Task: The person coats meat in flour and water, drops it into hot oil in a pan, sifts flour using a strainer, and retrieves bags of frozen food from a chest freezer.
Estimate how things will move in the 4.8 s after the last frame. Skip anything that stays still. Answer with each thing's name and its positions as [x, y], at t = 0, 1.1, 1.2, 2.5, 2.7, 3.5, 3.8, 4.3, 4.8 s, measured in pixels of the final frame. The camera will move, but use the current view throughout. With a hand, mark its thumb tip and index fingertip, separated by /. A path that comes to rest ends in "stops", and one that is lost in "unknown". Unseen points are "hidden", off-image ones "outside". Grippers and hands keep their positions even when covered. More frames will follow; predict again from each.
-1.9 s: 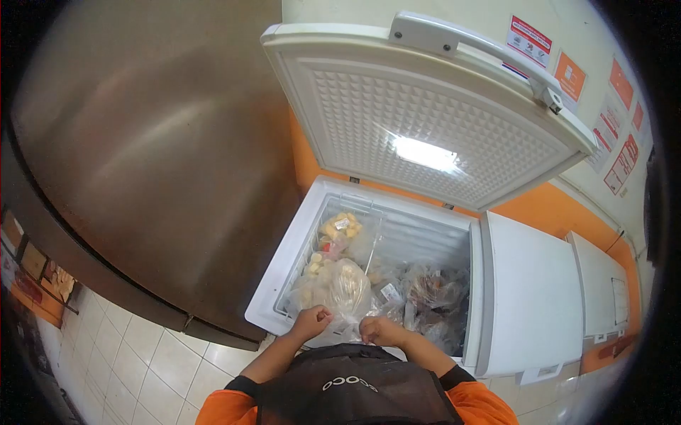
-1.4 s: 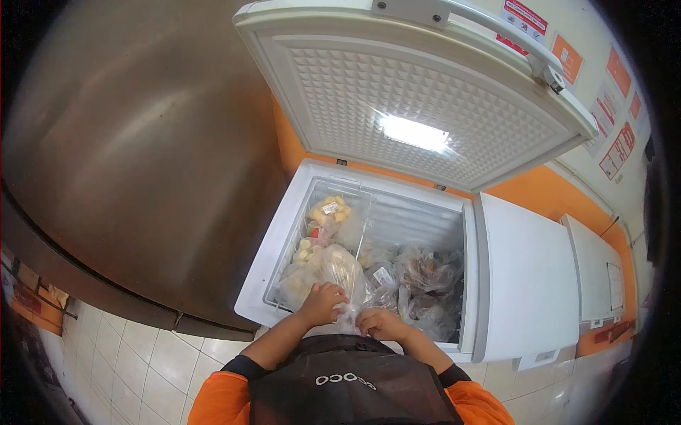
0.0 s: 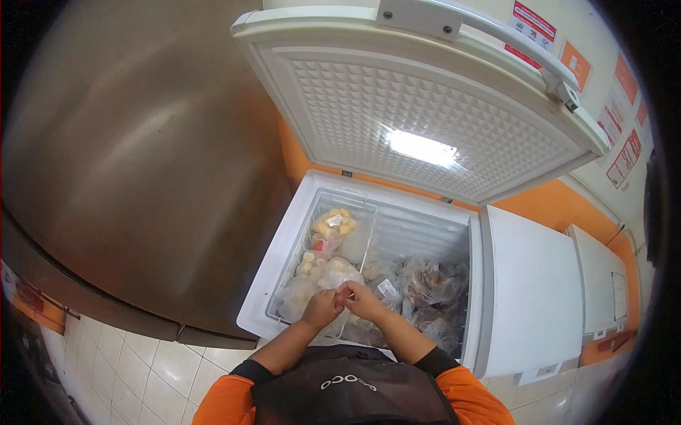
left hand: [341, 303]/[337, 295] [338, 304]/[338, 297] [339, 301]/[339, 293] [335, 304]/[327, 307] [337, 301]/[334, 308] [330, 291]/[329, 286] [331, 293]/[329, 287] [327, 300]/[332, 296] [334, 302]/[333, 295]
right hand: [338, 298]/[337, 296] [342, 296]/[348, 288] [343, 293]/[351, 286] [342, 301]/[341, 299] [339, 299]/[345, 292] [339, 286]/[340, 282] [333, 288]/[335, 281] [340, 302]/[337, 300] [344, 294]/[343, 288]

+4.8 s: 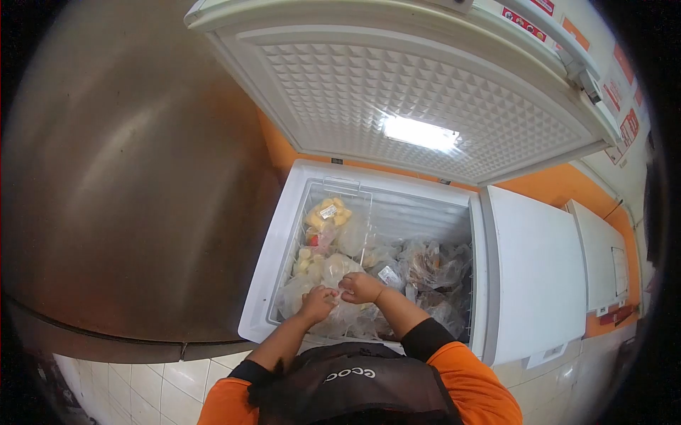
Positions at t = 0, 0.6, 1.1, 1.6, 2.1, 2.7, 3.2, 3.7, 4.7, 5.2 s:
large clear plastic bag of frozen food: [338, 276] [338, 276] [335, 276] [339, 277] [342, 281] [344, 283] [344, 285] [332, 296] [326, 284] [330, 284]
left hand: [336, 304]/[334, 296] [342, 310]/[342, 305] [330, 305]/[332, 301] [331, 314]/[327, 310] [331, 328]/[329, 323] [335, 335]/[327, 331] [342, 335]/[334, 335] [299, 310]/[299, 309] [321, 304]/[308, 257] [274, 269]/[272, 258]
right hand: [345, 296]/[344, 289] [347, 300]/[341, 291] [336, 298]/[331, 287] [334, 306]/[329, 300] [328, 313]/[332, 308] [330, 315]/[325, 311] [333, 318]/[330, 313] [339, 298]/[333, 292] [336, 305]/[337, 291] [403, 277]/[411, 272]

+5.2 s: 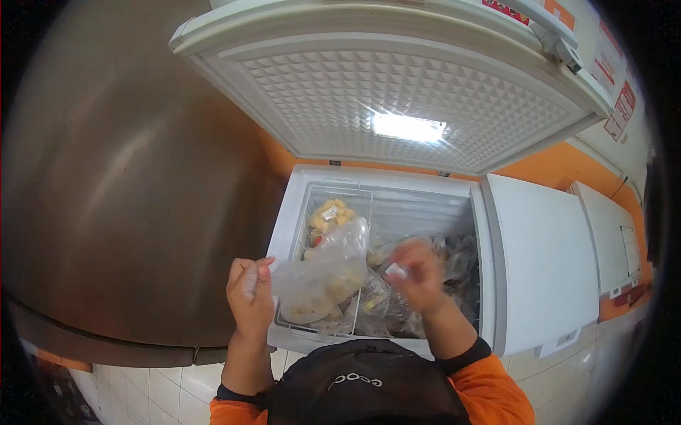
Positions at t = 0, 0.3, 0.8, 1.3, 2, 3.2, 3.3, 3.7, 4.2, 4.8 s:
large clear plastic bag of frozen food: [322, 278] [325, 282] [337, 285] [346, 272] [337, 266] [315, 286] [310, 282] [327, 292] [329, 287] [343, 278]
small clear bag of pale yellow frozen pieces: hidden hidden hidden [379, 271] [391, 275] [385, 296] [373, 300] [418, 310] [477, 331] [534, 284]
left hand: [267, 266]/[266, 257] [293, 310]/[288, 294] [335, 336]/[307, 289] [333, 296]/[335, 276] [305, 267]/[301, 256] [279, 318]/[271, 305] [291, 318]/[283, 292] [320, 333]/[323, 327] [315, 270]/[316, 264] [264, 267]/[266, 271]
right hand: [392, 268]/[399, 263] [330, 312]/[323, 307] [318, 305]/[315, 288] [398, 254]/[398, 248] [431, 244]/[416, 242] [398, 297]/[398, 293] [378, 310]/[376, 310] [488, 255]/[478, 258] [534, 305]/[525, 313] [563, 272]/[559, 271]

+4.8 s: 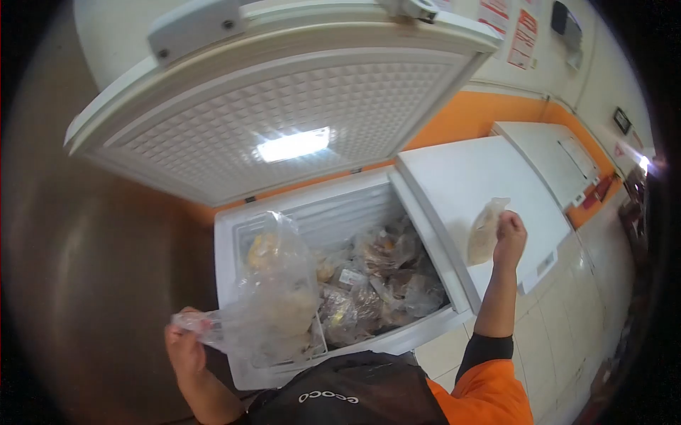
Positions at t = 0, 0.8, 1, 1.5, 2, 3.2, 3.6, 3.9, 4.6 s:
large clear plastic bag of frozen food: [271, 310] [288, 350] [292, 374] [360, 317] [416, 298] [381, 324] [359, 317] [362, 327] [368, 314]
small clear bag of pale yellow frozen pieces: [485, 234] [480, 214] stops
left hand: [199, 324]/[203, 327] [282, 399]/[277, 387] [234, 424]/[225, 378] [372, 380]/[374, 359] [378, 354]/[373, 339] [358, 313]/[363, 308] [361, 326]/[357, 308] [375, 326]/[373, 312] [344, 295]/[323, 281]
right hand: [503, 215]/[499, 216] [285, 411]/[268, 395] [292, 424]/[287, 419] [395, 213]/[392, 212] [497, 239]/[496, 229] [365, 335]/[372, 323] [373, 323]/[374, 312] [378, 323]/[376, 318] [415, 258]/[420, 242]

